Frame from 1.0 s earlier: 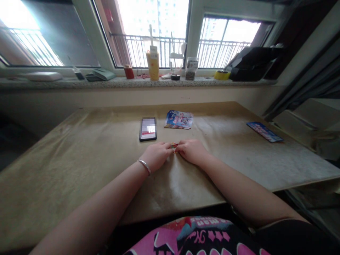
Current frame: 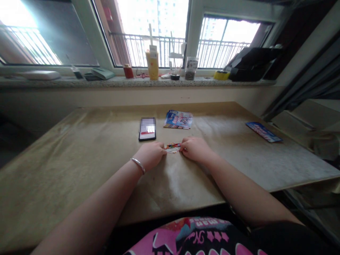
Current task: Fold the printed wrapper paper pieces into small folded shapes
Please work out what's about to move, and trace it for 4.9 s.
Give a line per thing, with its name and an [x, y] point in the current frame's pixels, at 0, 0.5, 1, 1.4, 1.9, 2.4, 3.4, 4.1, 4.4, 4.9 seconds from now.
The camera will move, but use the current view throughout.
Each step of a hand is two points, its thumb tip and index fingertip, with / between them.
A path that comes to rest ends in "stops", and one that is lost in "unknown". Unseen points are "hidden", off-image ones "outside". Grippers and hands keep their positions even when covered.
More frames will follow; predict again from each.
left hand: [162, 153]/[163, 157] [163, 151]/[164, 153] [165, 151]/[168, 145] [166, 153]/[168, 147] [165, 150]/[168, 142] [167, 150]/[170, 148] [168, 151]/[169, 152] [168, 152]/[172, 151] [167, 152]/[172, 151] [167, 151]/[168, 153]
right hand: [183, 150]/[180, 152] [183, 147]/[180, 147] [178, 148]/[176, 144] [177, 149]/[174, 141] [177, 146]/[176, 146] [177, 149]/[174, 148] [174, 152]/[172, 153] [178, 150]/[177, 151] [182, 148]/[181, 150] [174, 152]/[173, 153]

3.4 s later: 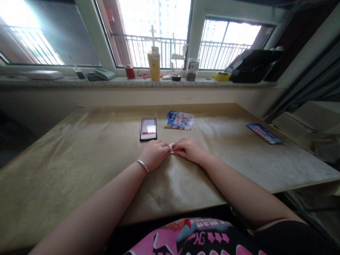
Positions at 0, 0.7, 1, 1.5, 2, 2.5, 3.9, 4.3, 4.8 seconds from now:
right hand: [175, 153]/[172, 153] [179, 150]/[178, 152] [183, 149]/[182, 151] [175, 152]/[174, 153] [175, 153]/[174, 153] [174, 153]/[173, 153] [174, 149]/[177, 151] stops

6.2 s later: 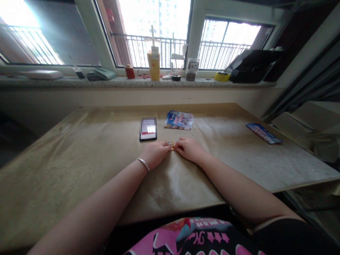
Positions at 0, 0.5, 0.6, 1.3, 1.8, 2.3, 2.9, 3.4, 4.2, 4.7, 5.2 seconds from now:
left hand: [169, 151]/[169, 151] [168, 152]/[170, 151] [167, 152]/[170, 151] [167, 153]/[173, 150] [164, 153]/[170, 152] [163, 153]/[167, 154] [164, 152]/[168, 151] [165, 153]/[172, 149] [164, 152]/[165, 155] [161, 151]/[166, 152] [167, 153]/[172, 150]
right hand: [176, 148]/[177, 150] [175, 149]/[172, 149] [175, 148]/[173, 150] [177, 149]/[173, 150] [178, 149]/[176, 152] [182, 150]/[179, 152] [182, 150]/[180, 152] [179, 151]/[173, 150] [181, 150]/[179, 152] [183, 149]/[179, 151] [180, 146]/[177, 147]

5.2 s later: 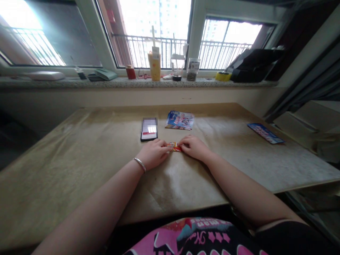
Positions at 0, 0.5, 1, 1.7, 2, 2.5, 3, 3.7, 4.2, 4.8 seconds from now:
right hand: [181, 146]/[178, 148] [180, 152]/[174, 153] [176, 152]/[175, 149] [180, 150]/[174, 149] [179, 151]/[175, 149] [177, 151]/[176, 150] [175, 152]/[175, 151] [173, 150]/[175, 152] stops

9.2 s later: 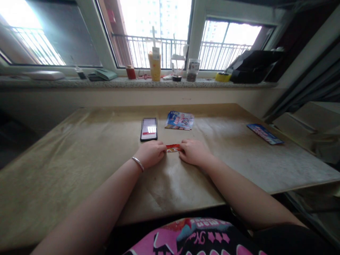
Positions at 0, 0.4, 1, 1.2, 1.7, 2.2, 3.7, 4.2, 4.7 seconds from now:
left hand: [163, 152]/[164, 153] [167, 151]/[169, 148] [169, 150]/[169, 150] [170, 151]/[170, 150] [169, 151]/[169, 150] [169, 147]/[169, 149] [169, 147]/[169, 148] [170, 148]/[168, 150] [171, 149]/[167, 152]
right hand: [180, 152]/[181, 152] [177, 150]/[178, 148] [174, 150]/[175, 150] [175, 149]/[176, 150] [174, 150]/[175, 150] [174, 145]/[174, 147] [175, 148]/[176, 147] [172, 149]/[173, 148] [176, 150]/[176, 150]

